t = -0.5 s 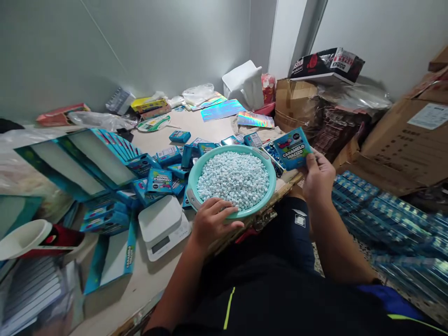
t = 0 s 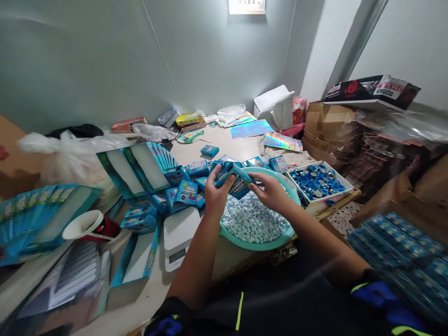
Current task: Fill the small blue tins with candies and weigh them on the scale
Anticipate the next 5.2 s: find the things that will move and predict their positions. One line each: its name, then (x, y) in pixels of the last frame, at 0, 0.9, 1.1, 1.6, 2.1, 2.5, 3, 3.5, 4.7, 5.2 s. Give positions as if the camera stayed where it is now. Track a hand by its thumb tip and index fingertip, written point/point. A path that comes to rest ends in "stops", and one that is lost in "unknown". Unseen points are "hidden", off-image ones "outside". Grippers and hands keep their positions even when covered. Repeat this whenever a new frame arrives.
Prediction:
small blue candy tin: (235, 179) (228, 181) (229, 182) (236, 184) (245, 184) (242, 186) (241, 187) (244, 184) stops
handful of pale blue candies: hidden hidden (255, 194) (253, 165) (257, 165) (253, 170) (253, 170) (254, 168) (253, 171) (250, 171)
left hand: (233, 174)/(222, 164) (238, 183)/(222, 172) (238, 185)/(229, 176) (244, 189)/(238, 175) (253, 188)/(247, 172) (250, 191)/(245, 176) (250, 191)/(245, 176) (251, 190)/(244, 175) (253, 190)/(246, 177) (251, 187)/(243, 176)
right hand: (248, 185)/(243, 176) (250, 207)/(245, 196) (251, 198)/(246, 193) (249, 155)/(251, 156) (254, 154)/(257, 155) (252, 158)/(256, 161) (252, 159)/(254, 163) (254, 157)/(255, 161) (251, 156)/(253, 164) (252, 160)/(249, 167)

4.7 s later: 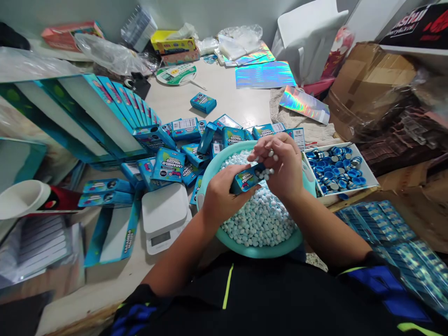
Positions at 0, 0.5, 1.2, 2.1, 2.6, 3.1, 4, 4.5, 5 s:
small blue candy tin: (247, 179) (246, 176) (245, 179) (235, 174) (238, 176) (230, 169) (249, 185) (250, 180) (251, 178)
left hand: (261, 188)/(254, 169) (260, 185)/(249, 167) (257, 184)/(247, 167) (249, 180)/(239, 163) (251, 183)/(243, 164) (241, 175)/(228, 159) (259, 189)/(254, 170) (264, 189)/(259, 169) (262, 184)/(256, 166)
right hand: (272, 139)/(270, 150) (271, 145)/(262, 156) (266, 146)/(248, 150) (243, 168)/(254, 169) (242, 161)/(241, 153) (241, 176)/(249, 168) (270, 143)/(266, 149) (279, 144)/(272, 150) (271, 151)/(267, 153)

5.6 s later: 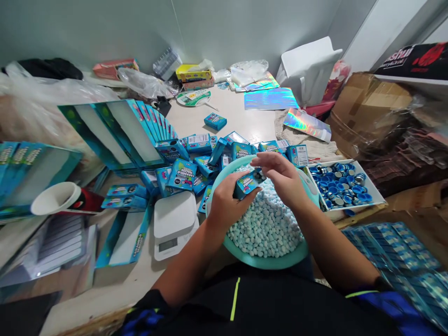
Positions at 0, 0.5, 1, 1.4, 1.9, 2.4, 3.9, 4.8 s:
small blue candy tin: (249, 183) (240, 177) (242, 181) (263, 190) (263, 189) (254, 187) (256, 189) (220, 191)
handful of pale blue candies: hidden hidden hidden (278, 167) (281, 175) (268, 179) hidden hidden
left hand: (261, 189)/(252, 173) (250, 183)/(240, 169) (251, 186)/(242, 171) (270, 196)/(269, 179) (273, 196)/(271, 179) (265, 194)/(258, 177) (266, 198)/(260, 179) (216, 192)/(221, 173)
right hand: (261, 168)/(256, 159) (255, 172)/(251, 169) unknown

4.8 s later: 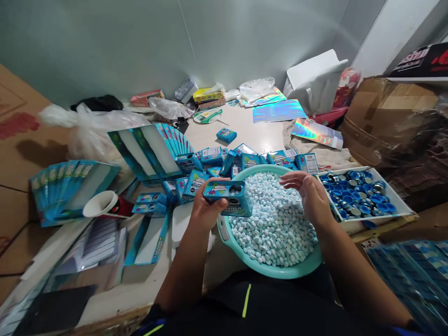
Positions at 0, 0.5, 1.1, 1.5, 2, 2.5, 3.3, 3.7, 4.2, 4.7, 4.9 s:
small blue candy tin: (227, 197) (178, 214) (176, 216) (176, 216) (176, 216) (219, 195) (199, 203) (188, 214) stops
left hand: (223, 197)/(229, 181) (187, 216)/(181, 205) (118, 233)/(146, 209) (92, 240)/(139, 211) (172, 228)/(169, 208) (212, 204)/(220, 193) (205, 208)/(202, 194) (188, 221)/(182, 205) (180, 252)/(175, 251) (207, 260)/(211, 254) (229, 256)/(234, 247)
right hand: (305, 177)/(284, 180) (280, 190)/(279, 191) (272, 217)/(270, 204) (267, 232)/(266, 209) (265, 227)/(264, 209) (265, 214)/(264, 205) (266, 213)/(264, 205) (268, 214)/(266, 207) (270, 214)/(267, 208) stops

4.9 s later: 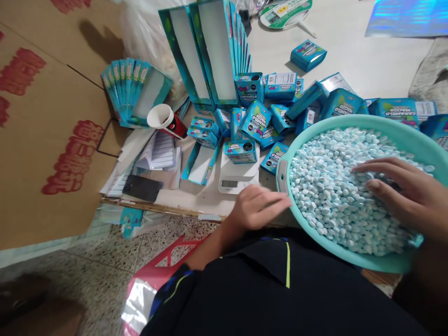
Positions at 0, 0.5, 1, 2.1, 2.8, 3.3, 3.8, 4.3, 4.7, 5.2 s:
small blue candy tin: (241, 151) (241, 151) (241, 151) (241, 151) (241, 151) (241, 151) (241, 151) (241, 151) (245, 146) (193, 146)
left hand: (282, 207)/(293, 202) (320, 198)/(318, 184) (329, 194)/(328, 195) (248, 143)/(250, 135) (252, 146)/(249, 138) (250, 145)/(241, 135) (380, 227)/(374, 210) (365, 221)/(361, 219) (263, 148)/(246, 131) (204, 144)/(194, 139)
right hand: (363, 185)/(351, 175) (368, 183)/(357, 175) (380, 175)/(374, 173) (378, 171)/(364, 170) (377, 168)/(364, 170) (380, 168)/(367, 172) (383, 169)/(371, 171) (382, 171)/(372, 173) (378, 172)/(368, 173) (375, 172)/(365, 173)

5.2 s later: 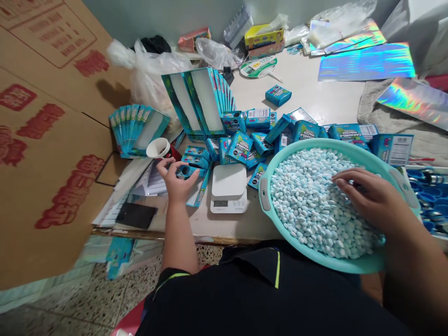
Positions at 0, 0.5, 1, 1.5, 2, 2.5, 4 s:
small blue candy tin: (240, 147) (240, 147) (240, 147) (249, 146) (236, 141) (356, 155) (355, 169)
handful of pale blue candies: hidden hidden hidden hidden (321, 198) (339, 191) (401, 148)
left hand: (197, 170)/(188, 167) (205, 170)/(190, 160) (234, 155)/(222, 147) (243, 150)/(239, 145) (240, 148)/(217, 134) (335, 164)/(337, 119) (361, 185)/(366, 162)
right hand: (335, 183)/(331, 185) (336, 183)/(332, 185) (331, 185)/(326, 184) (306, 216)/(313, 181) (309, 211)/(315, 190) (326, 194)/(321, 185) (419, 120)/(402, 118)

